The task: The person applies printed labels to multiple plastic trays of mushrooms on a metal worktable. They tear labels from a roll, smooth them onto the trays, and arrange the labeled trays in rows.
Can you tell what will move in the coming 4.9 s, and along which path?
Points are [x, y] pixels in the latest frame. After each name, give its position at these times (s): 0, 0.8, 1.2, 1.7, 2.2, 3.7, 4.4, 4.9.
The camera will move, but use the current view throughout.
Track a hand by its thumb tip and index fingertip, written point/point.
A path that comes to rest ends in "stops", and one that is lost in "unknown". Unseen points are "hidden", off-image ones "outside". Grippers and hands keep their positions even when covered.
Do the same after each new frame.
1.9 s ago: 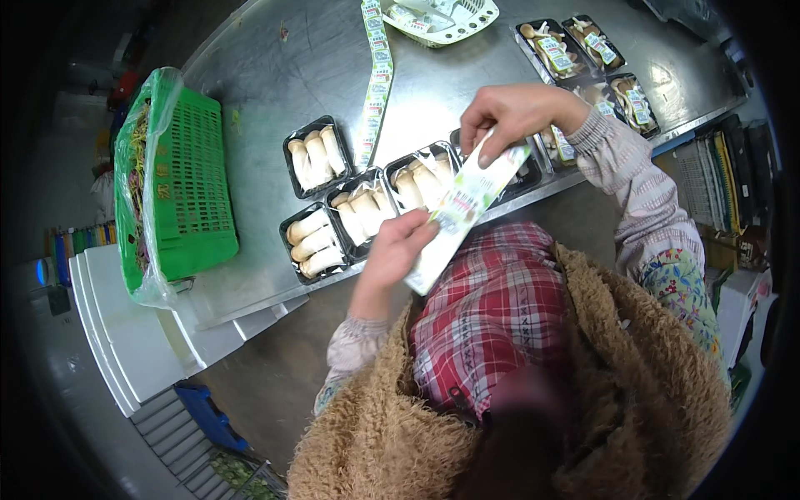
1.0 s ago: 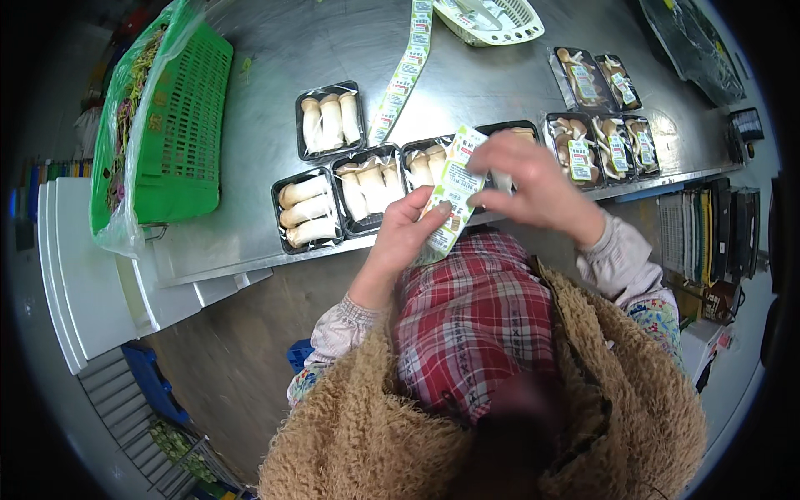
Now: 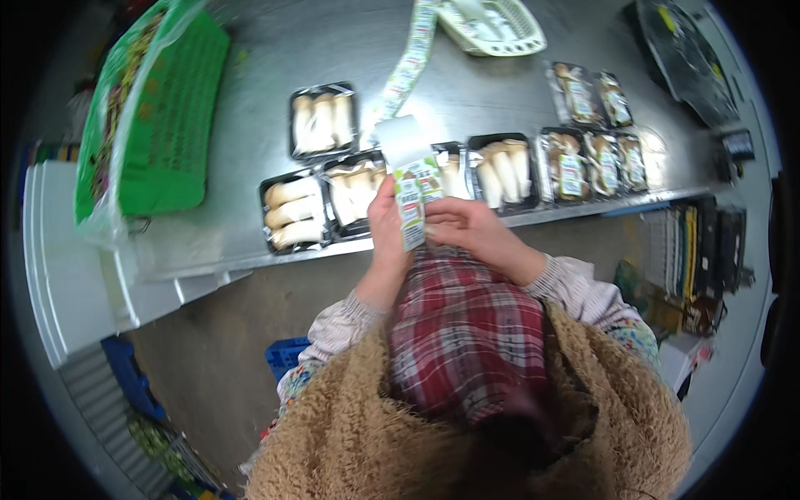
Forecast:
short strip of large labels on white backing: [410, 181] [430, 197] [425, 214] [414, 247] [383, 248] [362, 284] [350, 307] [339, 314]
green and white product label: hidden hidden hidden hidden hidden hidden [311, 230] [302, 198]
left hand: [408, 183]/[414, 169] [424, 200]/[434, 197] [425, 205]/[431, 199] [421, 245]/[414, 246] [389, 263]/[389, 251] [362, 285]/[366, 280] [341, 300]/[345, 301] [333, 306]/[338, 308]
right hand: [428, 227]/[419, 219] [509, 183]/[525, 182] [443, 230]/[436, 196] [432, 243]/[424, 233] [447, 154]/[450, 147] [368, 192]/[368, 160] [290, 209]/[291, 207] [294, 206]/[293, 174]

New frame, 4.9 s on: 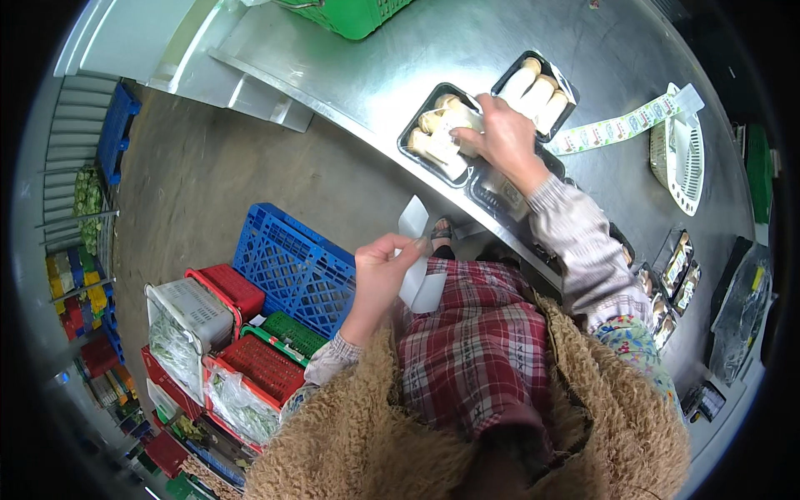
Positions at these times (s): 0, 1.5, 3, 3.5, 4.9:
short strip of large labels on white backing: [418, 256] [498, 221] [476, 232] [453, 201] hidden
green and white product label: hidden [506, 234] [536, 98] stops
left hand: [420, 245]/[419, 250] [494, 208]/[493, 207] [472, 254]/[468, 255] [461, 184]/[459, 165] [611, 274]/[612, 262]
right hand: [457, 130]/[480, 106] [514, 225]/[520, 189] [535, 95]/[558, 80] [456, 260]/[454, 252] [687, 186]/[689, 175]

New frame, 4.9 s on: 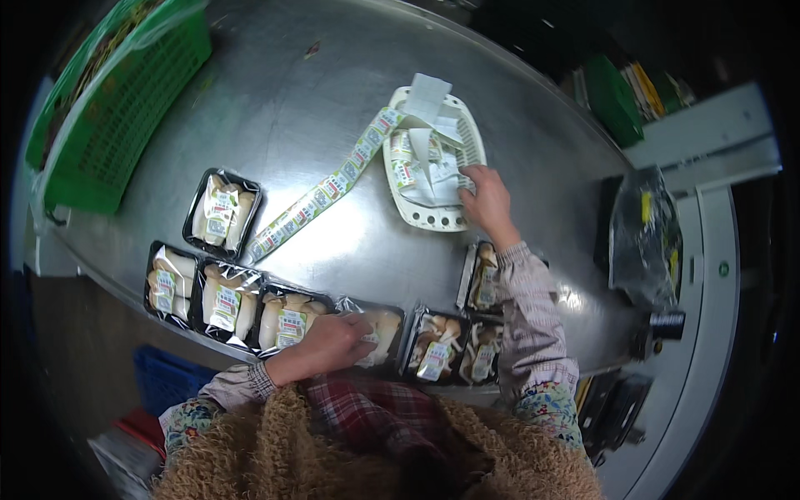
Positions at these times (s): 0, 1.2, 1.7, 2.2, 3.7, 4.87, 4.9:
narrow strip of small green stickers: hidden [371, 329] [373, 366] [315, 376] [280, 359] [347, 372] [347, 373]
left hand: [372, 347]/[370, 333] [370, 335]/[376, 324] [368, 362]/[371, 358] [331, 357]/[328, 374] [277, 334]/[291, 348] [332, 358]/[334, 365] [332, 360]/[334, 366]
right hand: [463, 189]/[463, 175] [377, 335]/[377, 326] [398, 364]/[397, 355] [331, 417]/[341, 410] [296, 400]/[315, 387] [358, 361]/[361, 354] [360, 362]/[363, 356]

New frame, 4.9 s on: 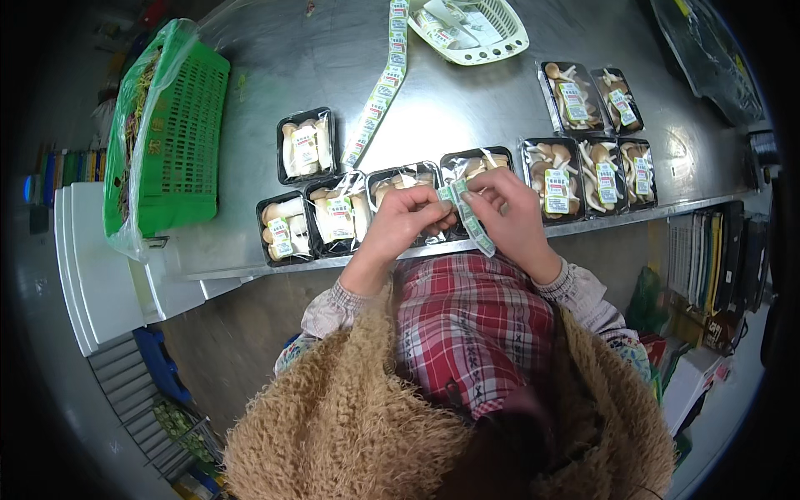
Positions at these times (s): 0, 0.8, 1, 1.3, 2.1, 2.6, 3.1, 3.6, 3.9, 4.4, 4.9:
narrow strip of small green stickers: [465, 212] [450, 236] [454, 233] [459, 229] [469, 221] [464, 198] [462, 208] [457, 196] [461, 196] [458, 202] [450, 224]
left hand: [446, 205]/[451, 213] [441, 222]/[458, 238] [433, 214]/[455, 228] [435, 211]/[455, 226] [455, 244]/[453, 248] [453, 221]/[452, 232] [446, 218]/[450, 230] [439, 216]/[443, 231] [436, 213]/[437, 231] [439, 207]/[437, 227] [442, 210]/[444, 229]
right hand: [472, 194]/[474, 187] [464, 238]/[458, 226] [463, 233]/[459, 220] [460, 234]/[460, 221] [466, 240]/[469, 238] [467, 230]/[471, 221] [464, 233]/[462, 225] [458, 231]/[452, 219] [453, 229]/[447, 216] [456, 229]/[448, 217] [454, 230]/[457, 224]

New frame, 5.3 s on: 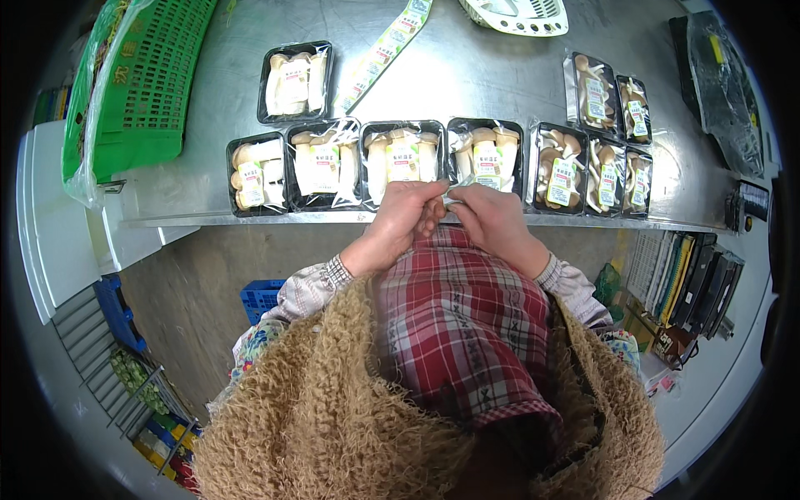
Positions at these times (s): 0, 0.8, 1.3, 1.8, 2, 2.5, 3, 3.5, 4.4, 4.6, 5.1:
narrow strip of small green stickers: [454, 191] [440, 193] [433, 173] [469, 201] [465, 192] [423, 208] [391, 230] [370, 218] [345, 205] [322, 215] [319, 218]
left hand: [444, 182]/[443, 204] [433, 181]/[431, 203] [405, 179]/[406, 201] [434, 202]/[433, 221] [426, 197]/[426, 214] [413, 205]/[417, 202] [384, 237]/[392, 236] [372, 222]/[384, 221] [335, 206]/[350, 208] [318, 206]/[335, 212] [320, 206]/[332, 216]
right hand: [455, 206]/[455, 195] [451, 206]/[445, 196] [507, 161]/[510, 155] [492, 131]/[491, 121] [479, 151]/[484, 140] [448, 207]/[451, 197] [408, 229]/[408, 218] [382, 222]/[382, 215] [358, 201]/[349, 191] [347, 203]/[335, 187] [413, 137]/[410, 131]

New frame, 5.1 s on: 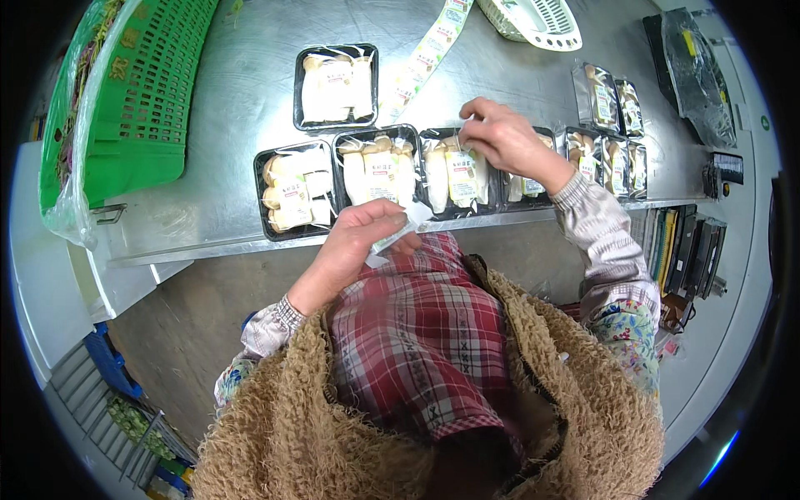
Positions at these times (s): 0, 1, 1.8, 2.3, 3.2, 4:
narrow strip of small green stickers: [400, 230] [400, 203] [368, 217] [354, 216] [346, 220] [272, 213]
left hand: [401, 218]/[413, 227] [391, 207]/[399, 207] [364, 227]/[364, 220] [353, 226]/[351, 227] [342, 215]/[340, 212] [270, 208]/[269, 211]
right hand: [472, 144]/[470, 139] [408, 213]/[403, 198] [378, 218]/[372, 204] [395, 153]/[392, 153] [353, 207]/[346, 200] [308, 163]/[314, 164]

